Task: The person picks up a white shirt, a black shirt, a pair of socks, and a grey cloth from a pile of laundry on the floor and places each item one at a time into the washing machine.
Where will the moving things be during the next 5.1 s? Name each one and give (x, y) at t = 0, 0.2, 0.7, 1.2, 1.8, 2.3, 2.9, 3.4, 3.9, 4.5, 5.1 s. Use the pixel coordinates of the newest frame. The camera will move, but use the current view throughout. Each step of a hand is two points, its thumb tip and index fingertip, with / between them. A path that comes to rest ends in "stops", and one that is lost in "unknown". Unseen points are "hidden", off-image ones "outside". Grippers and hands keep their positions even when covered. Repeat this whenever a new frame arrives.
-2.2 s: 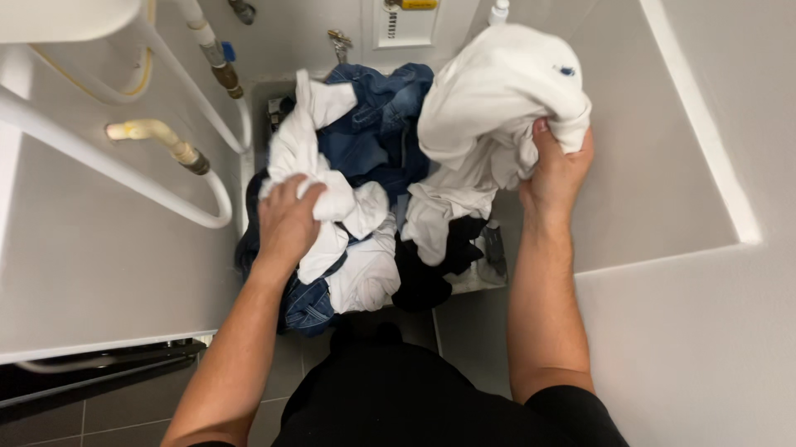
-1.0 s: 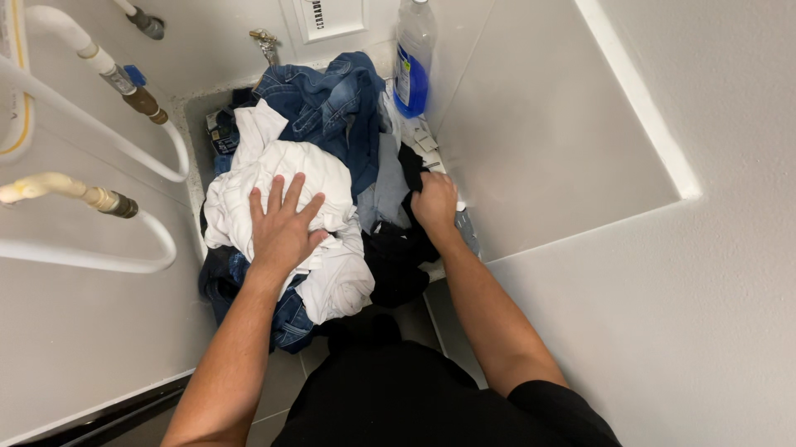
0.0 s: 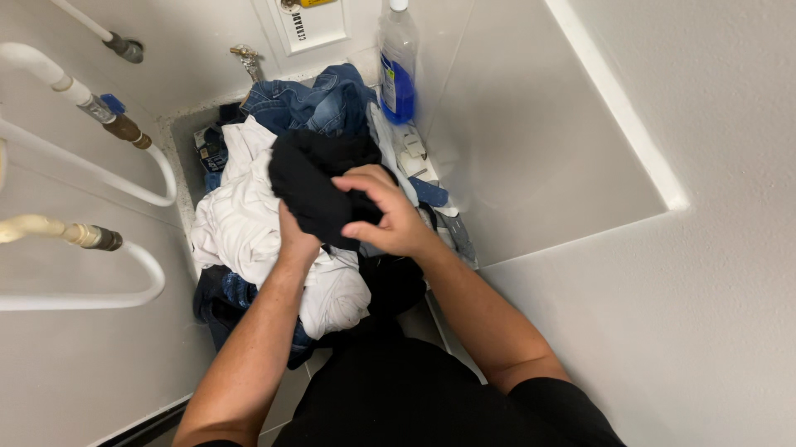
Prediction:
black shirt: (323, 180) (286, 188) (326, 218) (251, 296) outside outside outside outside outside outside outside
left hand: (369, 244)/(326, 159) (362, 241)/(321, 159) (298, 250)/(281, 201) (225, 280)/(206, 267) outside outside outside outside outside outside outside
right hand: (339, 229)/(336, 185) (359, 226)/(374, 156) (330, 216)/(332, 149) (261, 233)/(262, 204) (178, 446)/(167, 439) outside outside outside outside outside outside

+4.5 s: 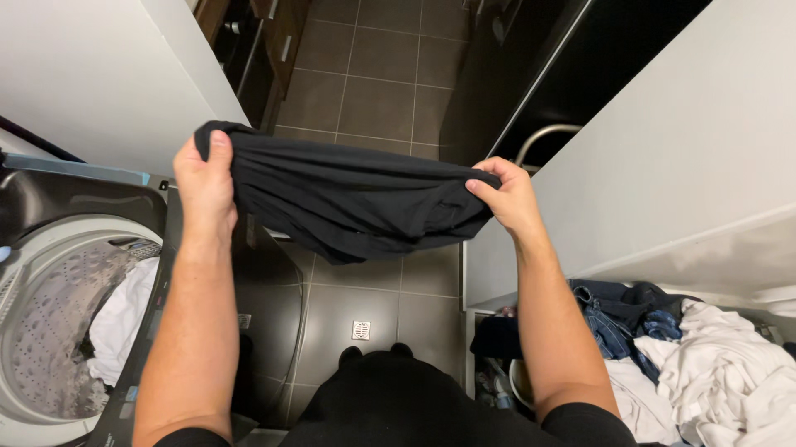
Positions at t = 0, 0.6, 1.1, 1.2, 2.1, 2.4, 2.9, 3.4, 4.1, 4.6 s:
black shirt: (354, 196) (414, 247) (429, 258) (426, 247) (407, 226) (391, 244) (461, 212) (423, 236) (401, 242) (381, 279)
left hand: (213, 129)/(219, 130) (383, 221)/(370, 172) (429, 246)/(421, 236) (420, 249)/(414, 245) (344, 159)/(353, 157) (344, 157)/(338, 123) (369, 186)/(385, 189) (354, 194)/(365, 203) (379, 201)/(366, 207) (391, 237)/(385, 201)
right hand: (472, 179)/(476, 171) (409, 194)/(409, 187) (455, 172)/(449, 190) (457, 176)/(451, 195) (445, 238)/(468, 236) (490, 196)/(470, 189) (544, 169)/(475, 159) (481, 219)/(461, 217) (396, 256)/(396, 204) (402, 270)/(431, 251)

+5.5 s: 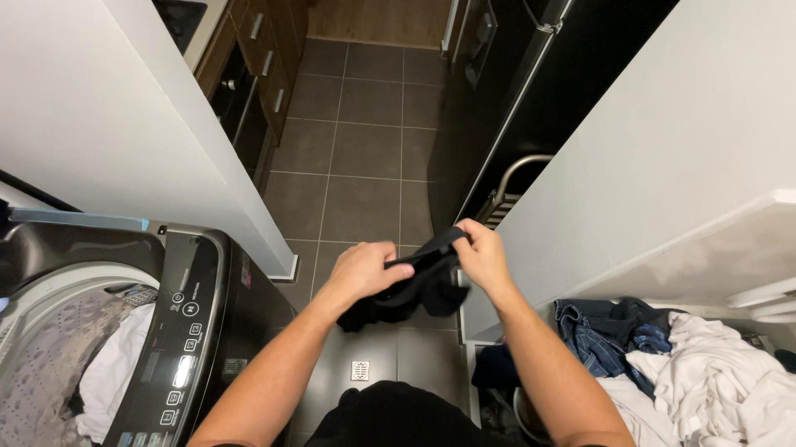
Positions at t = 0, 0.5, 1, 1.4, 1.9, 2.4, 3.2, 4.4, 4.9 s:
black shirt: (413, 283) (388, 266) (402, 278) (393, 272) (384, 260) (391, 262) (394, 251) (373, 225) (425, 268)
left hand: (411, 270)/(395, 263) (361, 220)/(368, 200) (395, 251)/(394, 252) (380, 240)/(380, 236) (370, 237)/(378, 227) (378, 253)/(367, 245) (382, 253)/(374, 252) (265, 155)/(271, 170) (394, 263)/(373, 207)
right hand: (450, 235)/(448, 235) (446, 204)/(432, 190) (420, 240)/(422, 226) (414, 232)/(414, 231) (407, 227)/(400, 221) (405, 224)/(403, 213) (407, 219)/(403, 212) (455, 223)/(445, 209) (410, 239)/(394, 233)

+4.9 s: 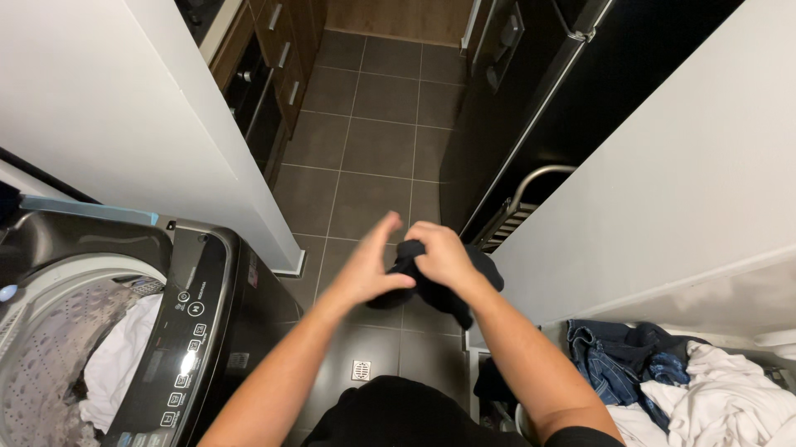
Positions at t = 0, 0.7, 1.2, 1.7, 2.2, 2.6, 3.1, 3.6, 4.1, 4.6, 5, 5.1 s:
black shirt: (438, 283) (408, 277) (406, 284) (403, 273) (407, 274) (403, 284) (401, 288) (401, 258) (385, 269) (424, 297) (415, 280) (418, 279)
left hand: (407, 276)/(389, 217) (407, 278)/(404, 259) (390, 287)/(409, 255) (393, 263)/(387, 250) (392, 267)/(393, 247) (393, 272)/(396, 258) (385, 245)/(376, 231) (333, 203)/(338, 218) (279, 225)/(277, 242) (401, 253)/(403, 244) (408, 279)/(400, 261) (410, 282)/(396, 261)
right hand: (424, 252)/(408, 245) (445, 234)/(439, 226) (431, 243)/(428, 234) (425, 240)/(422, 232) (431, 230)/(428, 227) (423, 239)/(421, 229) (440, 243)/(427, 235) (447, 255)/(436, 246) (479, 248)/(471, 243) (436, 249)/(429, 241) (435, 252)/(438, 250) (435, 244)/(435, 246)

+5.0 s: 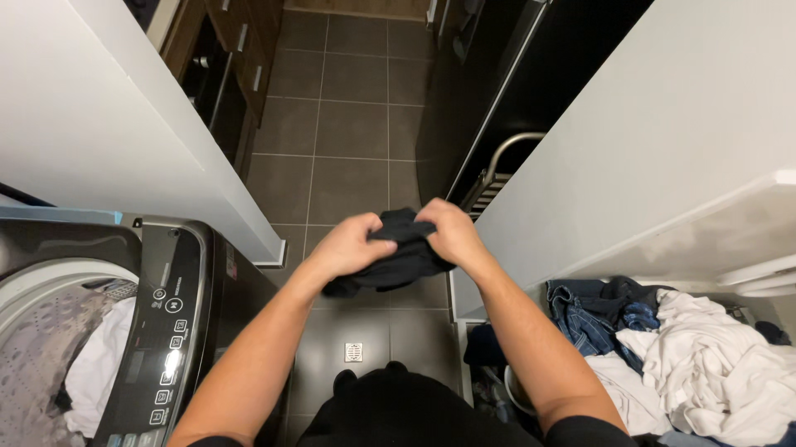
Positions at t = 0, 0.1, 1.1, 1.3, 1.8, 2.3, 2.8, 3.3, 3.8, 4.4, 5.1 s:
black shirt: (396, 256) (398, 254) (403, 258) (384, 244) (368, 251) (384, 265) (395, 230) (385, 238) (382, 183) (399, 174) (408, 275)
left hand: (389, 255)/(379, 238) (390, 257)/(375, 239) (360, 217)/(363, 221) (287, 168)/(297, 185) (295, 208)/(286, 207) (346, 236)/(342, 231) (340, 250)/(327, 240) (341, 264)/(331, 251) (346, 290)/(338, 269) (349, 235)/(336, 203) (392, 246)/(389, 255)
right hand: (413, 226)/(416, 224) (413, 217)/(413, 220) (405, 221)/(397, 203) (429, 208)/(425, 208) (429, 217)/(422, 221) (424, 233)/(430, 246) (467, 274)/(476, 259) (454, 284)/(454, 269) (460, 276)/(462, 265) (457, 221)/(459, 210) (414, 218)/(415, 168)

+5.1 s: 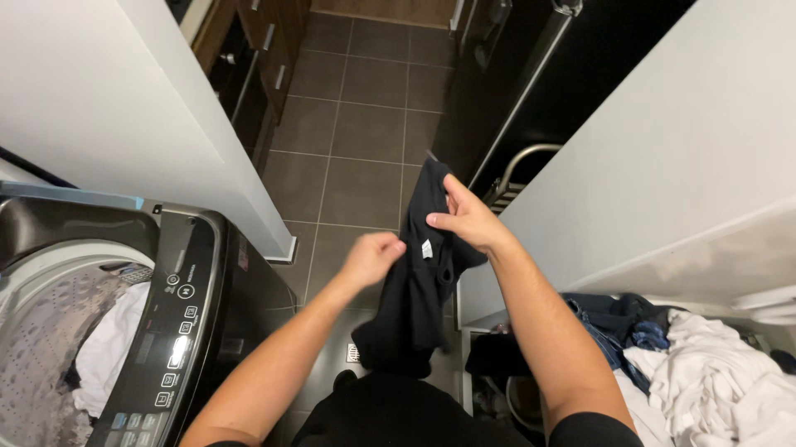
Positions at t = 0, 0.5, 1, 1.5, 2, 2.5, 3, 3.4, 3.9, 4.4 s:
black shirt: (417, 273) (412, 243) (404, 244) (373, 254) (384, 249) (400, 261) (394, 177) (405, 277) (399, 238) (375, 228)
left hand: (402, 244)/(399, 252) (405, 229)/(398, 228) (398, 217)/(397, 204) (317, 184)/(323, 184) (328, 214)/(321, 215) (331, 236)/(322, 243) (319, 251)/(306, 249) (350, 195)/(354, 200) (416, 219)/(393, 173) (312, 134)/(329, 134)
right hand: (426, 217)/(431, 168) (436, 211)/(438, 167) (416, 228)/(434, 171) (472, 224)/(490, 222) (466, 225)/(482, 224) (485, 219)/(470, 213) (472, 239)/(478, 241) (473, 198)/(461, 207) (415, 203)/(420, 185) (389, 251)/(390, 224)

